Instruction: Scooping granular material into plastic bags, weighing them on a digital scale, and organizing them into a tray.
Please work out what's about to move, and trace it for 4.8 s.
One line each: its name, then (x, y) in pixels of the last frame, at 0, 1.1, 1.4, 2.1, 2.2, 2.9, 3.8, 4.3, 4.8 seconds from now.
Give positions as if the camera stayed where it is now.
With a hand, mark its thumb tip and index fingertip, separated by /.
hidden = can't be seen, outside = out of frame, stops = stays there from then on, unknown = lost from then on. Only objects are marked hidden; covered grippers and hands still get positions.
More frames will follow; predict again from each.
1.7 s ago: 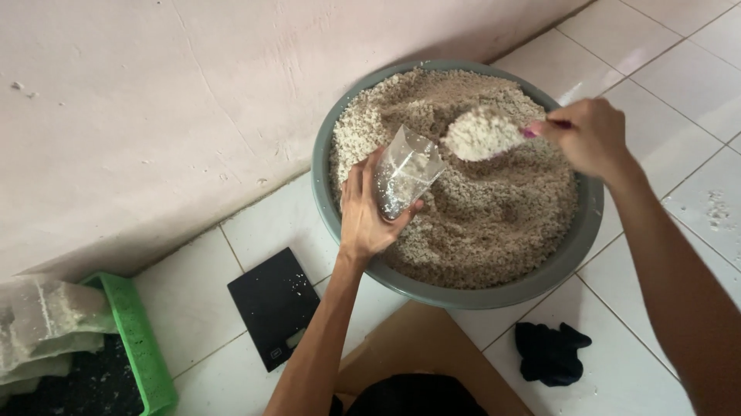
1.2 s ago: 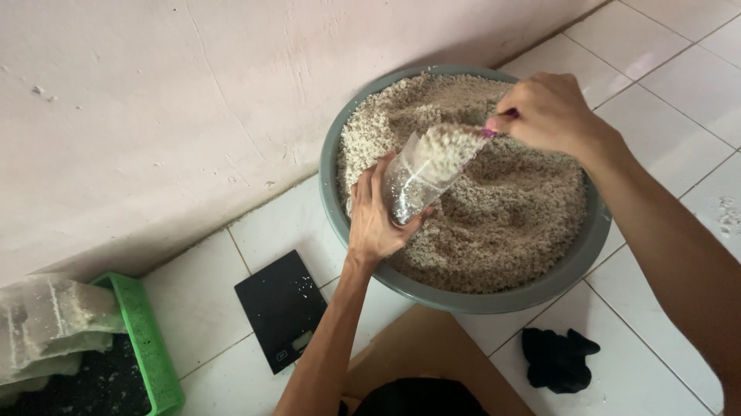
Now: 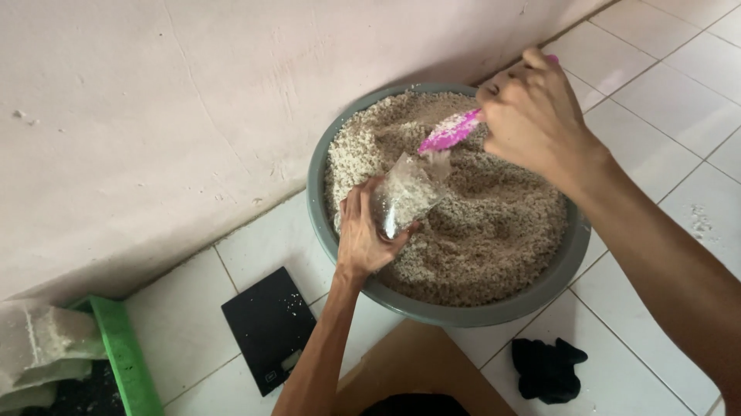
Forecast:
clear plastic bag: (404, 195) (409, 194) (411, 195) (409, 196) (409, 196) (405, 195) (400, 191) (384, 194) (384, 192)
pink plastic scoop: (471, 120) (484, 128) (483, 155) (479, 151) (475, 151) (433, 176) (512, 132) (468, 204) (463, 206)
left hand: (421, 226)/(382, 176) (422, 225)/(389, 176) (422, 228)/(390, 177) (422, 227)/(388, 177) (422, 228)/(387, 178) (416, 227)/(384, 182) (415, 218)/(369, 176) (405, 218)/(357, 181) (408, 219)/(356, 172)
right hand: (505, 119)/(504, 98) (505, 148)/(512, 151) (503, 150)/(520, 169) (503, 143)/(535, 158) (500, 141)/(530, 156) (450, 154)/(470, 168) (554, 115)/(569, 123) (484, 202)/(495, 219) (476, 206)/(487, 225)

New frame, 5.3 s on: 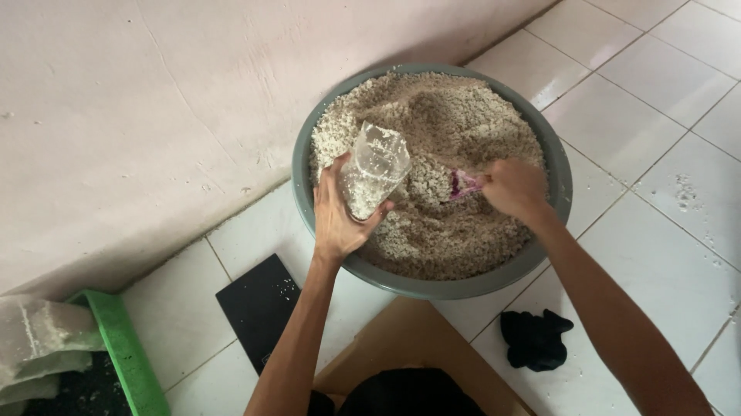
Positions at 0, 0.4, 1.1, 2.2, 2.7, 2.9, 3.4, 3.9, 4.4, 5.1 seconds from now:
pink plastic scoop: (469, 183) (485, 138) (394, 149) (462, 171) (448, 169) stops
right hand: (486, 177)/(497, 192) (519, 128)/(523, 142) (427, 118)/(442, 128) (477, 166)/(493, 171) (383, 135)/(378, 129) (377, 142)/(375, 142) (407, 154)/(409, 161) (425, 169)/(440, 178) (448, 160)/(446, 172) (449, 165)/(440, 157)

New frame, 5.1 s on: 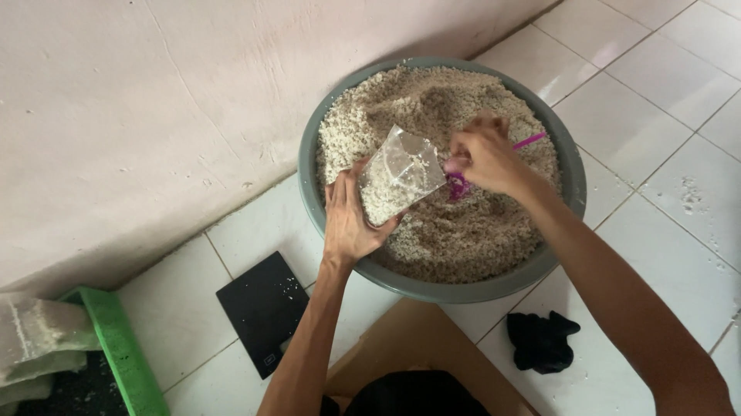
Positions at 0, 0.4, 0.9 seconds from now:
pink plastic scoop: (470, 176) (477, 169) (503, 154)
right hand: (462, 164)/(452, 156) (493, 162)/(480, 139) (521, 155)/(520, 145)

